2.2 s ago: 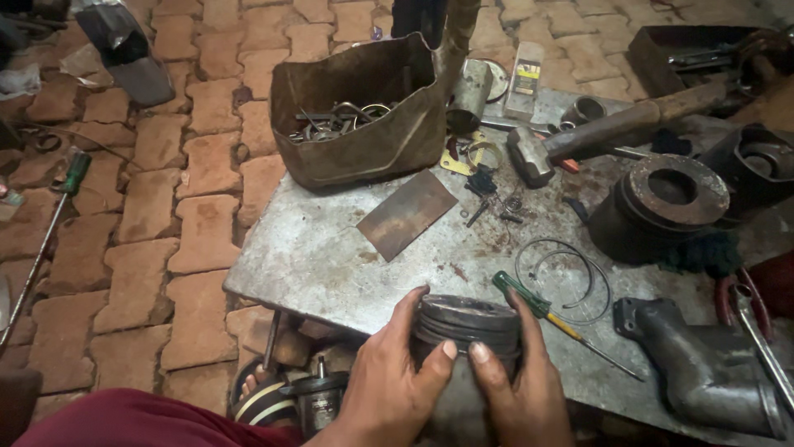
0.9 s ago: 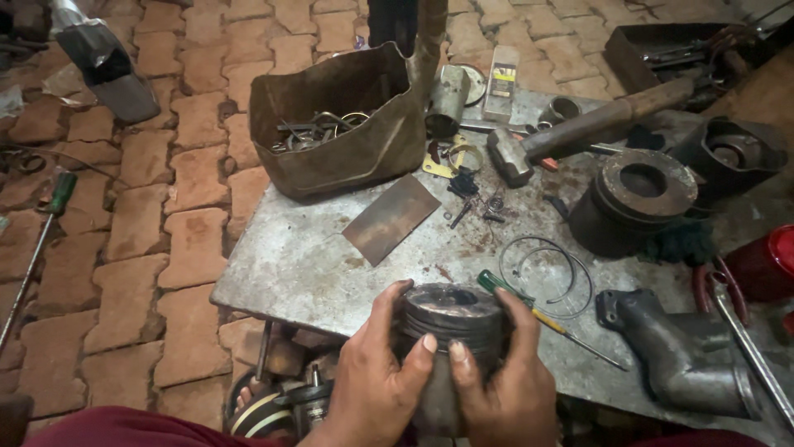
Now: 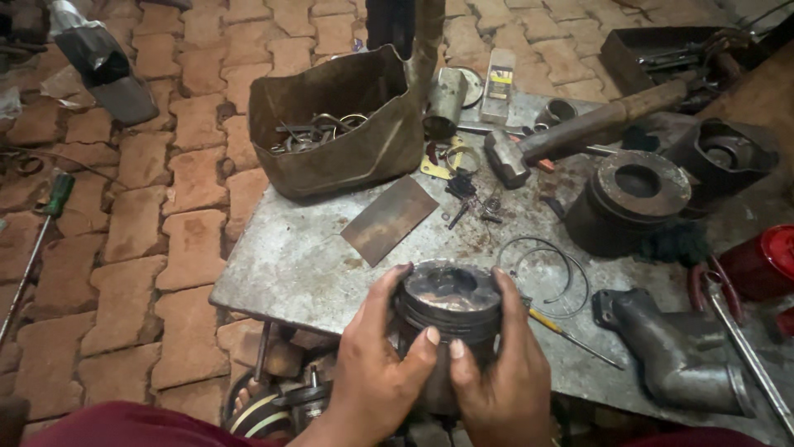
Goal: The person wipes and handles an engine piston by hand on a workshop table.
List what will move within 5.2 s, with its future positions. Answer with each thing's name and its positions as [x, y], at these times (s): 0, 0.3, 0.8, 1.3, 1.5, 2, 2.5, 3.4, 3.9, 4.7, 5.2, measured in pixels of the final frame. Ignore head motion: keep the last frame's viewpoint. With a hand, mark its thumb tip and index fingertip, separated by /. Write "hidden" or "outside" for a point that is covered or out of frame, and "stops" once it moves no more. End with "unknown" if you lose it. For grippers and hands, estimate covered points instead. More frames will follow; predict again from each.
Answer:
dark grey engine piston: [448, 327] [448, 324] [448, 322] [451, 317] [454, 318] [449, 318] [447, 324] [461, 329] [458, 330] [467, 339] [472, 338]
thin metal piston ring: [448, 307] [450, 306] [450, 304] [448, 298] [454, 298] [450, 298] [447, 307] [460, 304] [449, 288] [541, 273] [543, 271]
left hand: [429, 331]/[401, 266] [432, 331]/[402, 267] [429, 329]/[406, 273] [425, 318]/[403, 268] [432, 322]/[404, 272] [426, 330]/[399, 274] [427, 346]/[400, 282] [429, 339]/[418, 293] [427, 329]/[411, 268] [438, 311]/[434, 272] [437, 302]/[438, 277]
right hand: [459, 339]/[505, 272] [459, 335]/[509, 277] [459, 333]/[507, 284] [467, 333]/[505, 281] [469, 329]/[515, 263] [462, 330]/[501, 273] [460, 332]/[497, 283] [489, 323]/[502, 283] [482, 325]/[500, 275] [595, 282]/[593, 256] [461, 397]/[525, 281]

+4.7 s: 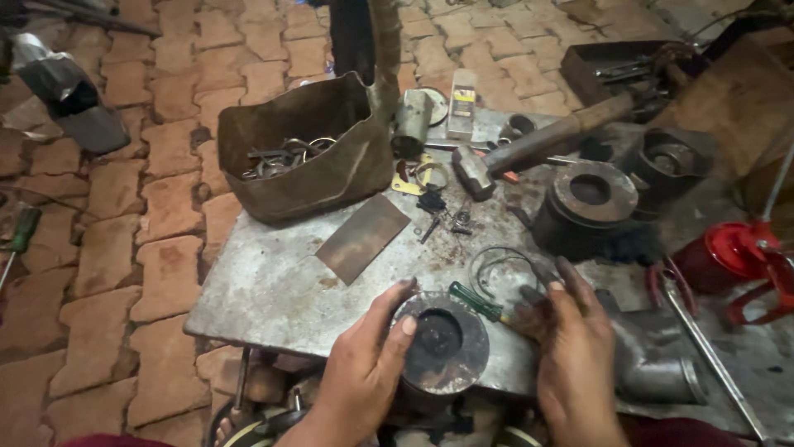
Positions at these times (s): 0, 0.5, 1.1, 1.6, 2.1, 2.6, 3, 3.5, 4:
dark grey engine piston: [439, 350] [444, 348] [456, 352] [441, 346] [444, 349] [436, 368] [446, 357] [435, 364] [429, 362]
left hand: [409, 324]/[405, 286] [407, 316]/[409, 291] [444, 388]/[414, 302] [419, 366]/[400, 307] [421, 362]/[397, 298] [417, 345]/[409, 305] [406, 338]/[398, 312] [398, 347]/[393, 330] [387, 336]/[387, 316]
right hand: [556, 287]/[555, 262] [436, 408]/[492, 289] [505, 317]/[473, 308] [493, 338]/[473, 306] [486, 329]/[479, 295] [471, 339]/[458, 299] [499, 319]/[457, 314] [480, 324]/[464, 292] [479, 338]/[460, 294]

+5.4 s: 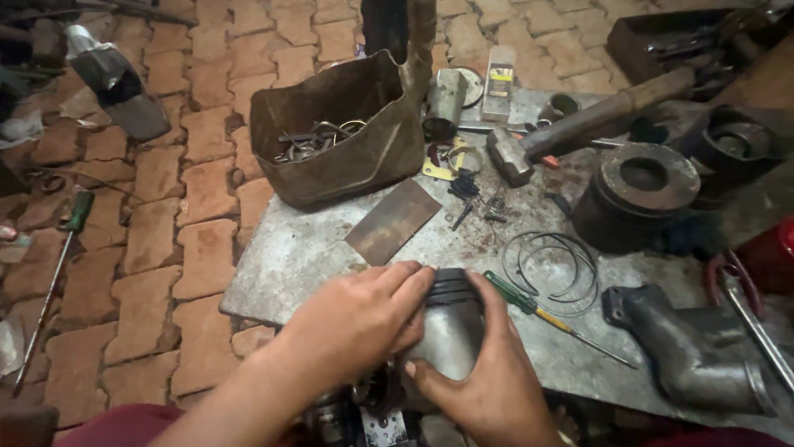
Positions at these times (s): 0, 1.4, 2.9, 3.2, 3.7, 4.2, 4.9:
dark grey engine piston: [444, 329] [414, 326] [431, 335] [431, 333] [414, 332] [402, 337] [402, 341]
left hand: [421, 322]/[425, 273] [388, 314]/[377, 286] [390, 325]/[380, 296] [389, 327]/[373, 305] [369, 336]/[353, 321] [358, 338]/[342, 320] [360, 338]/[345, 316]
right hand: [418, 369]/[478, 268] [388, 377]/[436, 273] [416, 394]/[461, 307] [429, 394]/[449, 312] [414, 392]/[415, 331] [407, 385]/[385, 359] [392, 382]/[379, 374]

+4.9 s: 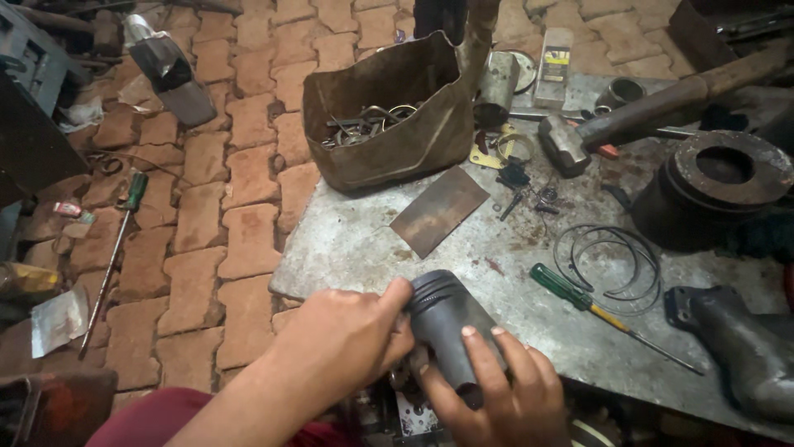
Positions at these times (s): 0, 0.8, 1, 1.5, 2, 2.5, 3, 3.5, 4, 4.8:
dark grey engine piston: [453, 333] [453, 337] [459, 337] [483, 346] [481, 341] [480, 340] [477, 346] [477, 344] [493, 333] [488, 330]
left hand: [409, 327]/[394, 304] [416, 331]/[400, 300] [421, 331]/[410, 295] [446, 345]/[425, 310] [434, 333]/[431, 287] [430, 328]/[427, 293] [433, 329]/[421, 303] [428, 311]/[427, 282] [439, 324]/[439, 287] [431, 320]/[430, 288]
right hand: [441, 374]/[429, 364] [434, 383]/[428, 372] [436, 388]/[428, 377] [451, 406]/[542, 308] [464, 396]/[508, 340] [477, 404]/[494, 353] [477, 408]/[481, 363] [477, 408]/[482, 364] [481, 384]/[533, 313] [475, 384]/[531, 312]

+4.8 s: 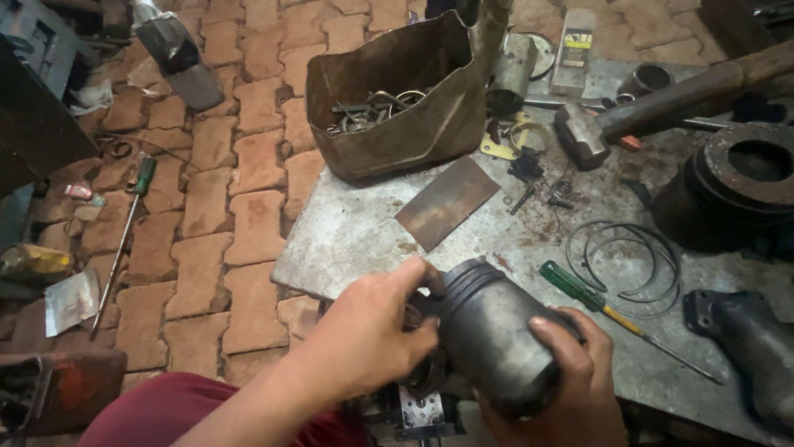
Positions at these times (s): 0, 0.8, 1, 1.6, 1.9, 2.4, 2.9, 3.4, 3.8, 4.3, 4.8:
dark grey engine piston: [496, 335] [483, 340] [479, 340] [467, 347] [453, 353] [476, 320] [496, 302] [499, 299] [506, 295] stops
left hand: [437, 324]/[436, 290] [449, 304]/[448, 270] [438, 299]/[431, 275] [431, 309]/[416, 298] [445, 308]/[437, 276] [445, 268]/[452, 247] [460, 266]/[467, 244] [462, 260]/[473, 244] [476, 254]/[485, 236] [482, 256]/[487, 231] [486, 247]/[490, 226]
right hand: [481, 388]/[543, 319] [477, 400]/[498, 353] [481, 405]/[478, 365] [447, 381]/[452, 372] [434, 389]/[419, 391] [501, 376]/[538, 296] [515, 326]/[533, 257] [530, 267]/[521, 255] [541, 264]/[534, 243] [562, 271]/[536, 242] [539, 256]/[535, 231]

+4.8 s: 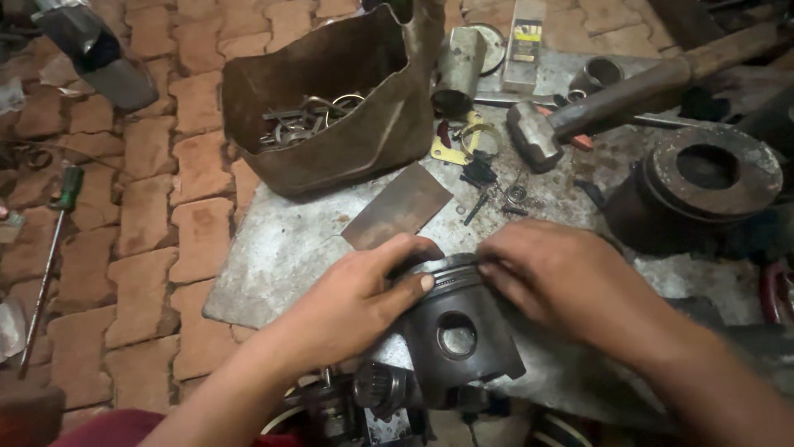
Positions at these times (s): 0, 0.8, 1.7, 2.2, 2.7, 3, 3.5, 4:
dark grey engine piston: [458, 325] [455, 337] [438, 328] [438, 331] [436, 334] [437, 332] [434, 335] [440, 323]
left hand: [432, 281]/[438, 253] [415, 307]/[409, 268] [442, 353]/[419, 258] [433, 352]/[416, 259] [417, 337]/[407, 263] [404, 311]/[392, 268] [406, 309]/[397, 257] [410, 299]/[394, 267]
right hand: [492, 284]/[487, 255] [465, 349]/[484, 271] [475, 341]/[473, 260] [471, 348]/[470, 262] [473, 346]/[476, 271] [473, 336]/[479, 271] [468, 324]/[466, 270] [475, 300]/[465, 258]

